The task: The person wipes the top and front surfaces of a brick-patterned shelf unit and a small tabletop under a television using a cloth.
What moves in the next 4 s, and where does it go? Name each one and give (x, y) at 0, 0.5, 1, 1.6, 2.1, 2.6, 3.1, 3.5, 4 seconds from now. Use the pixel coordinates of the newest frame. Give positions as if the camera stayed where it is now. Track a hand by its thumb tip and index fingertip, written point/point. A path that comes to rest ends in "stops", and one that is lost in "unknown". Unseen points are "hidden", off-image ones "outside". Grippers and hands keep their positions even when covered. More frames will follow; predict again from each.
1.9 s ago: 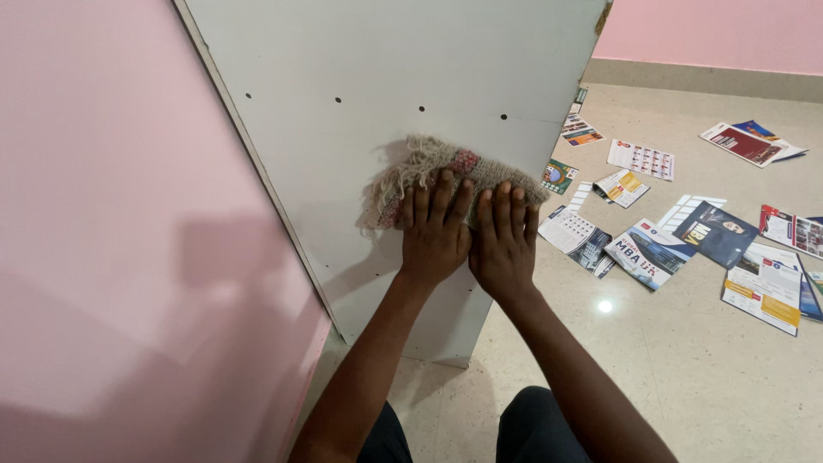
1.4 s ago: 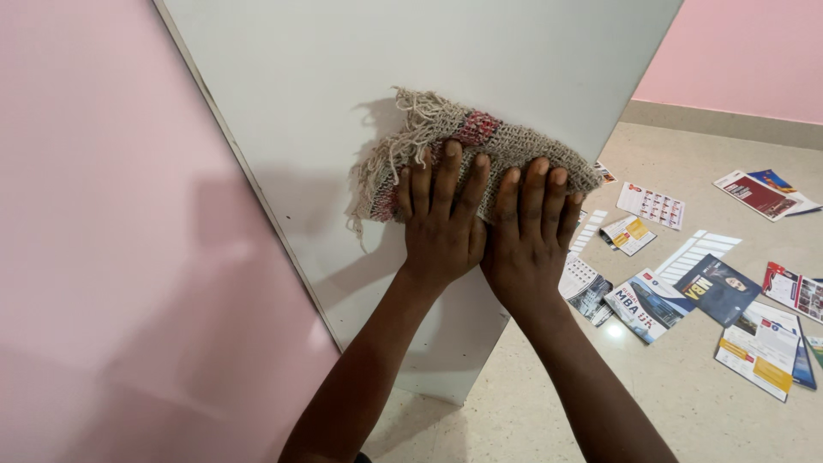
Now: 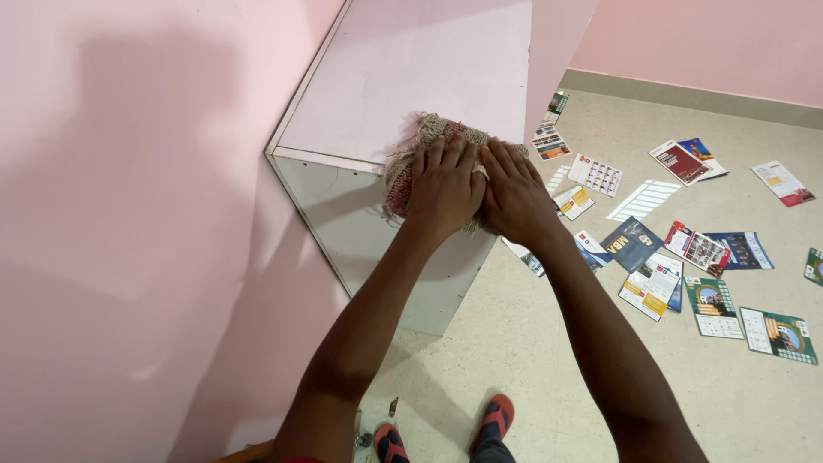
beige knitted cloth with red stripe: (453, 165) (455, 107) (385, 138) (333, 111) (364, 29) outside (479, 43) (498, 106) (499, 1)
left hand: (477, 171)/(470, 141) (476, 105)/(458, 81) (397, 141)/(364, 115) (353, 97)/(313, 86) (382, 16)/(348, 9) outside (498, 48)/(473, 29) (518, 104)/(484, 92) outside
right hand: (490, 183)/(486, 146) (486, 109)/(476, 82) (410, 136)/(382, 113) (360, 95)/(331, 79) (385, 18)/(359, 8) outside (497, 45)/(480, 18) (517, 96)/(492, 73) outside

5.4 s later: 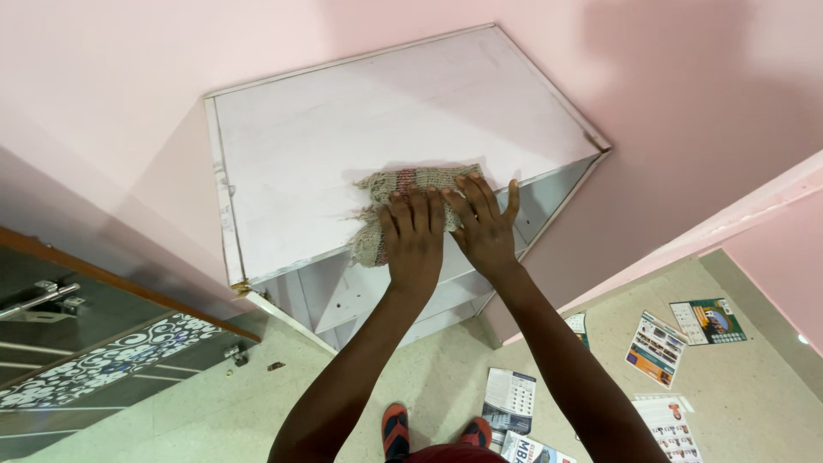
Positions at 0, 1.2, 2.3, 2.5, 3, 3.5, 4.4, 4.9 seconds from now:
beige knitted cloth with red stripe: (419, 203) (512, 421) outside outside outside hidden hidden hidden
left hand: (427, 218)/(425, 185) (495, 413)/(516, 404) outside outside outside unknown
right hand: (453, 227)/(445, 191) (516, 436)/(535, 434) outside outside outside unknown

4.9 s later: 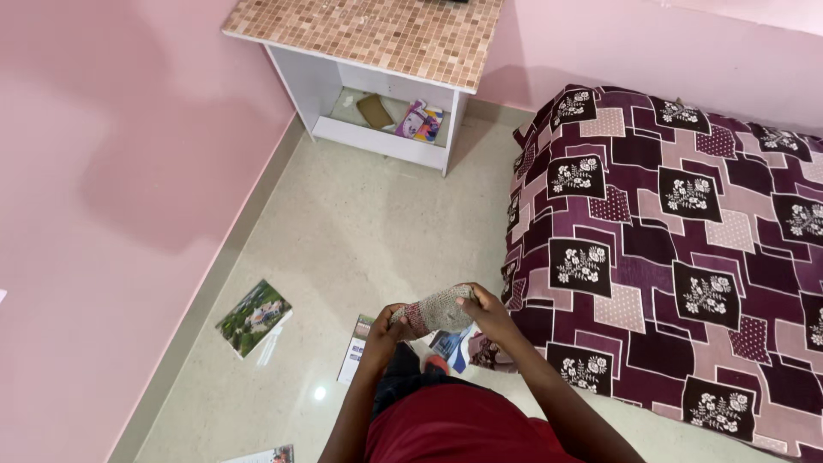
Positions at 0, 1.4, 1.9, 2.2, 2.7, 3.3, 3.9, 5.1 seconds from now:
beige knitted cloth with red stripe: (435, 313) (440, 30) (443, 3) (466, 7) (432, 29) (454, 7) (456, 36) outside
left hand: (404, 319)/(408, 309) (434, 41)/(434, 20) (438, 13)/outside (459, 22)/(462, 7) (420, 47)/(427, 28) (446, 24)/(450, 9) (448, 53)/(456, 36) outside
right hand: (459, 301)/(458, 296) (443, 45)/(456, 28) (441, 9)/outside (461, 13)/(473, 3) (422, 38)/(435, 25) (448, 15)/(459, 4) (449, 47)/(463, 29) outside

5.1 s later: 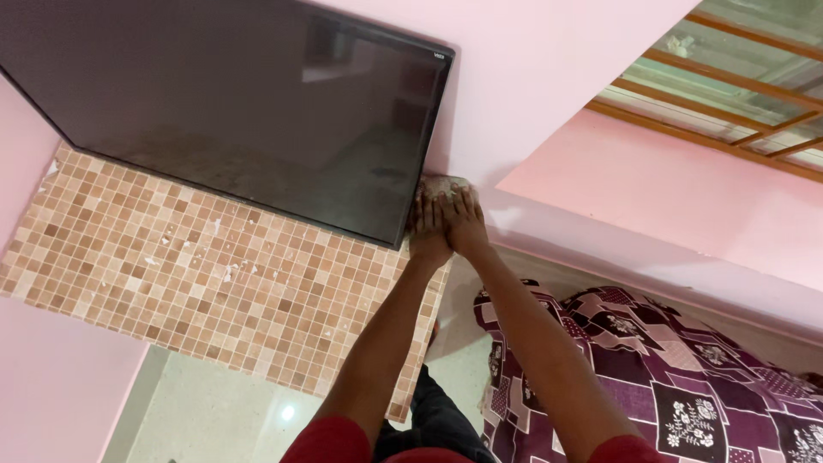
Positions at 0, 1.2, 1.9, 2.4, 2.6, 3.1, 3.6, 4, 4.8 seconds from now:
beige knitted cloth with red stripe: (444, 201) (370, 320) (350, 383) (391, 302) (394, 281) (378, 358) (320, 324) (287, 371) (327, 264)
left hand: (454, 238)/(436, 199) (365, 350)/(366, 319) (345, 406)/(350, 374) (388, 319)/(393, 290) (389, 298)/(396, 270) (368, 386)/(377, 354) (317, 351)/(316, 321) (289, 401)/(284, 366) (323, 288)/(326, 252)
right hand: (446, 224)/(442, 201) (368, 344)/(375, 313) (340, 414)/(352, 383) (385, 320)/(399, 293) (389, 299)/(402, 270) (369, 381)/(384, 353) (316, 346)/(325, 317) (284, 408)/(285, 377) (323, 289)/(332, 261)

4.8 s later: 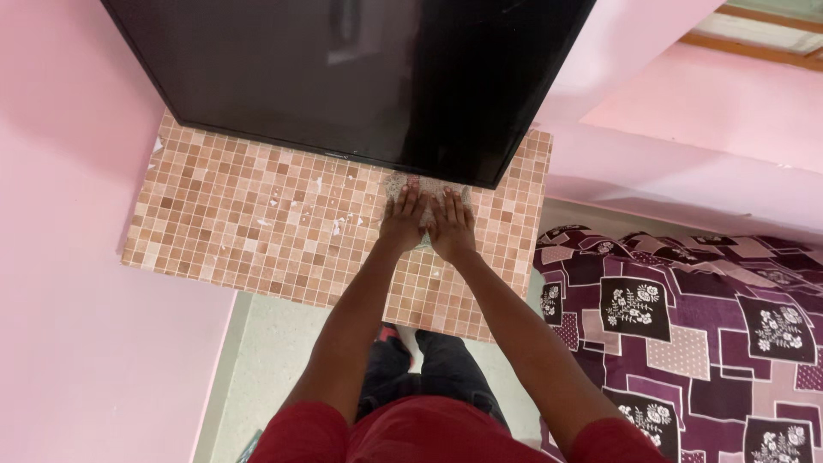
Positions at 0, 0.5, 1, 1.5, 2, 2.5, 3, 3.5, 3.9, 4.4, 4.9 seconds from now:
beige knitted cloth with red stripe: (428, 203) (379, 196) (342, 255) (370, 234) (312, 256) (362, 270) (281, 215) (301, 172) (262, 168) (321, 211) (227, 245)
left hand: (425, 227)/(425, 192) (373, 219)/(377, 183) (341, 287)/(342, 252) (359, 253)/(363, 225) (310, 286)/(305, 254) (348, 295)/(351, 266) (279, 242)/(273, 212) (296, 189)/(300, 159) (245, 195)/(251, 164) (308, 234)/(317, 208) (220, 280)/(214, 247)
right hand: (430, 226)/(434, 199) (378, 212)/(387, 182) (338, 282)/(348, 255) (362, 250)/(380, 227) (306, 285)/(315, 257) (355, 294)/(368, 268) (282, 240)/(287, 211) (294, 188)/(309, 164) (257, 184)/(269, 156) (311, 233)/(332, 210) (225, 270)/(229, 239)

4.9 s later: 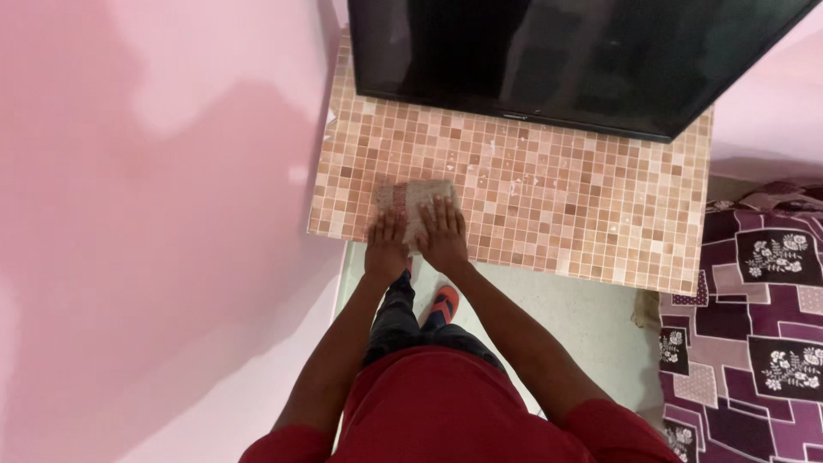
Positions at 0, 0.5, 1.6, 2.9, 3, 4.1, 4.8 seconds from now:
beige knitted cloth with red stripe: (417, 211) (386, 220) (427, 135) (362, 199) (391, 190) (441, 135) (370, 128)
left hand: (406, 247)/(402, 214) (390, 252)/(367, 220) (422, 159)/(416, 125) (375, 223)/(349, 200) (397, 218)/(378, 189) (438, 155)/(433, 123) (365, 147)/(356, 122)
right hand: (418, 235)/(423, 204) (393, 251)/(392, 221) (422, 158)/(433, 133) (378, 221)/(367, 195) (406, 215)/(399, 187) (441, 152)/(445, 126) (371, 143)/(376, 118)

